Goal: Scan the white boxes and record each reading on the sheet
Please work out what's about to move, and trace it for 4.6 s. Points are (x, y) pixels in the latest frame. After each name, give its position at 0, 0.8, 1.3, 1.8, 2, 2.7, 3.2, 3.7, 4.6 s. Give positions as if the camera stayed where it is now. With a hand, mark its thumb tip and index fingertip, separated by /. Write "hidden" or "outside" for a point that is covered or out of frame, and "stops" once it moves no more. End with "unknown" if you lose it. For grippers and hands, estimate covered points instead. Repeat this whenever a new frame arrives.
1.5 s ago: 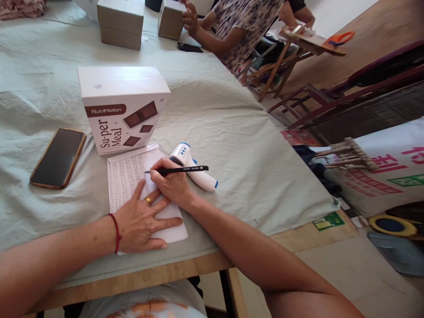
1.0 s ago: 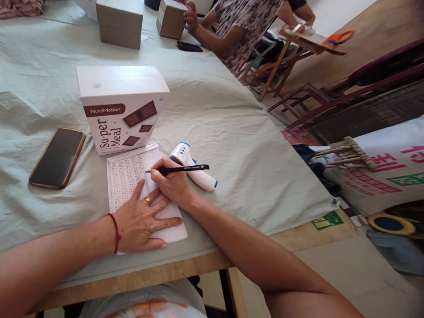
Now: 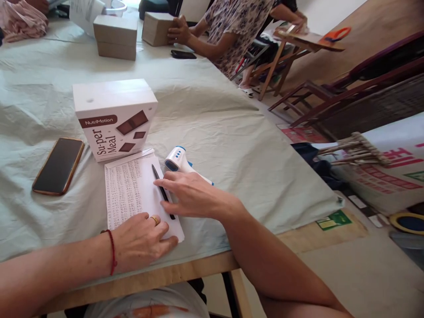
white Super Meal box: (115, 120) (107, 117) (127, 137) (125, 137) stops
black pen: (163, 192) (161, 193) (156, 200) stops
white and blue infrared thermometer: (185, 167) (185, 167) (185, 167) (201, 139) (181, 159) (165, 163) (165, 162) (171, 168) (185, 166)
left hand: (166, 244)/(170, 243) (108, 139)/(81, 126) (122, 151)/(106, 140) stops
right hand: (163, 199)/(159, 191) (164, 228)/(160, 201) (167, 196)/(169, 184) (184, 149)/(185, 150) (166, 170)/(161, 168) (154, 171)/(151, 172) (154, 172)/(154, 176) (155, 181)/(160, 181) (178, 172)/(186, 165)

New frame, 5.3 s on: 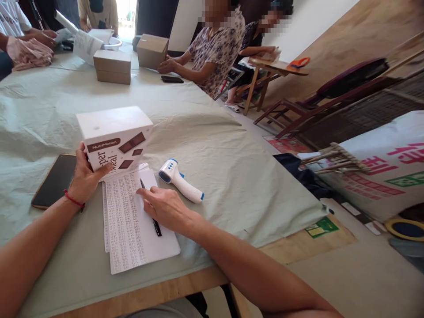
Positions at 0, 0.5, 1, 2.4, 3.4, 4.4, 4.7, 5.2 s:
black pen: (151, 208) (147, 206) (146, 210) (163, 195) (160, 191) stops
left hand: (113, 162)/(95, 147) (143, 207)/(137, 201) (143, 220)/(140, 204) (141, 220)/(137, 204) (136, 205)/(128, 198) stops
right hand: (147, 200)/(140, 198) (152, 202)/(141, 195) (152, 203)/(144, 202) (144, 187)/(139, 186) (143, 191)/(144, 192) stops

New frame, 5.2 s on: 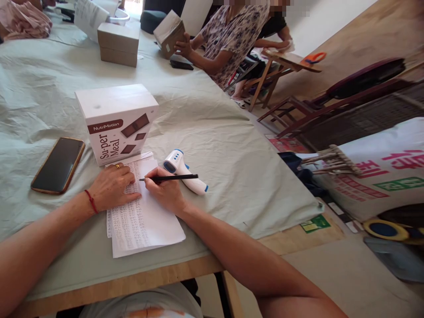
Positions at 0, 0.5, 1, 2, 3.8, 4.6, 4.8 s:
white Super Meal box: (117, 125) (117, 125) (117, 125) (117, 125) (97, 108) (125, 137) (125, 138)
black pen: (170, 178) (168, 178) (168, 178) (170, 178) (151, 192) (153, 195) (153, 195)
white and blue infrared thermometer: (184, 172) (184, 172) (184, 172) (184, 172) (184, 172) (181, 166) (184, 155)
left hand: (138, 192)/(129, 186) (139, 192)/(131, 185) (139, 192)/(130, 185) (139, 192)/(131, 185) (102, 142)/(83, 121) (123, 150)/(109, 138) (124, 151)/(109, 139)
right hand: (147, 180)/(148, 182) (146, 181)/(147, 182) (147, 181)/(148, 182) (148, 181)/(150, 183) (148, 230)/(145, 192) (178, 169)/(183, 172) (175, 162)/(170, 162)

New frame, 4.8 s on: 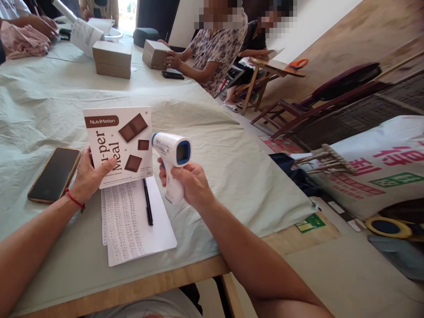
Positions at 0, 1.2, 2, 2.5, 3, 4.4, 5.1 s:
white Super Meal box: (119, 147) (118, 147) (118, 147) (122, 148) (106, 133) stops
black pen: (148, 201) (148, 201) (148, 201) (148, 201) (151, 191) (167, 190) (164, 192)
white and blue infrared thermometer: (172, 163) (170, 169) (170, 170) (171, 178) stops
left hand: (118, 159)/(104, 148) (120, 160)/(107, 149) (120, 160)/(104, 148) (121, 162)/(105, 146) (114, 157)/(76, 129) (148, 271)/(169, 236) (148, 271)/(169, 235)
right hand: (165, 168)/(162, 169) (157, 181)/(160, 177) (168, 177)/(175, 178) (149, 190)/(154, 190) (151, 191)/(138, 185) (144, 188)/(149, 191) (141, 189)/(146, 193)

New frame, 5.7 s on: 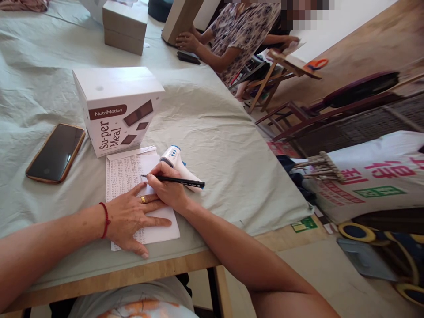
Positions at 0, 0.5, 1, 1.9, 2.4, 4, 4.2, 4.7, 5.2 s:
white Super Meal box: (119, 110) (119, 110) (119, 110) (119, 110) (119, 110) (125, 123) (130, 129) (129, 126) (128, 125)
black pen: (174, 179) (175, 180) (176, 180) (178, 180) (178, 180) (155, 194) (160, 194) stops
white and blue infrared thermometer: (180, 168) (180, 168) (180, 168) (180, 168) (180, 168) (180, 168) (180, 168) (193, 142) (153, 170)
left hand: (149, 257)/(172, 224) (150, 257)/(173, 224) (150, 258)/(173, 224) (149, 257)/(173, 224) (149, 258)/(173, 225) (118, 135)/(106, 129) (124, 138)/(108, 128) (121, 137)/(110, 126) (124, 137)/(111, 130)
right hand: (148, 175)/(154, 178) (149, 176)/(154, 180) (151, 175)/(156, 179) (154, 175)/(158, 179) (154, 175)/(158, 178) (148, 232)/(137, 187) (152, 213)/(150, 186) (182, 154)/(184, 154) (146, 178)/(149, 182)

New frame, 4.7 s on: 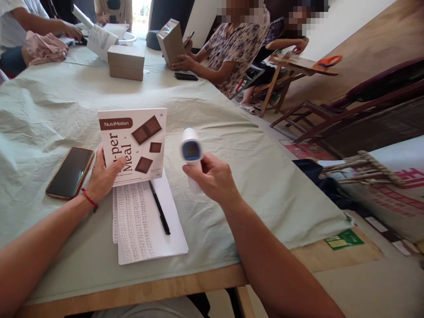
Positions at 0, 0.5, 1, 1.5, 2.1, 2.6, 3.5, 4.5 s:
white Super Meal box: (132, 147) (131, 145) (131, 145) (129, 145) (126, 145) (127, 144) (121, 135) (124, 134)
black pen: (160, 208) (160, 208) (160, 208) (160, 208) (160, 208) (160, 208) (165, 203) (175, 192)
white and blue infrared thermometer: (192, 156) (155, 185) (155, 185) (165, 180) (194, 160) (177, 174) (182, 183) (182, 183)
left hand: (126, 157)/(116, 147) (127, 157)/(117, 150) (128, 157)/(117, 150) (126, 155)/(116, 149) (125, 154)/(118, 148) (127, 158)/(115, 150) (124, 157)/(108, 136) (152, 228)/(146, 206)
right hand: (182, 169)/(185, 168) (149, 193)/(153, 196) (147, 193)/(152, 196) (154, 192)/(158, 189) (180, 167)/(181, 167) (175, 185)/(182, 183) (159, 197)/(148, 193) (153, 188)/(152, 187)

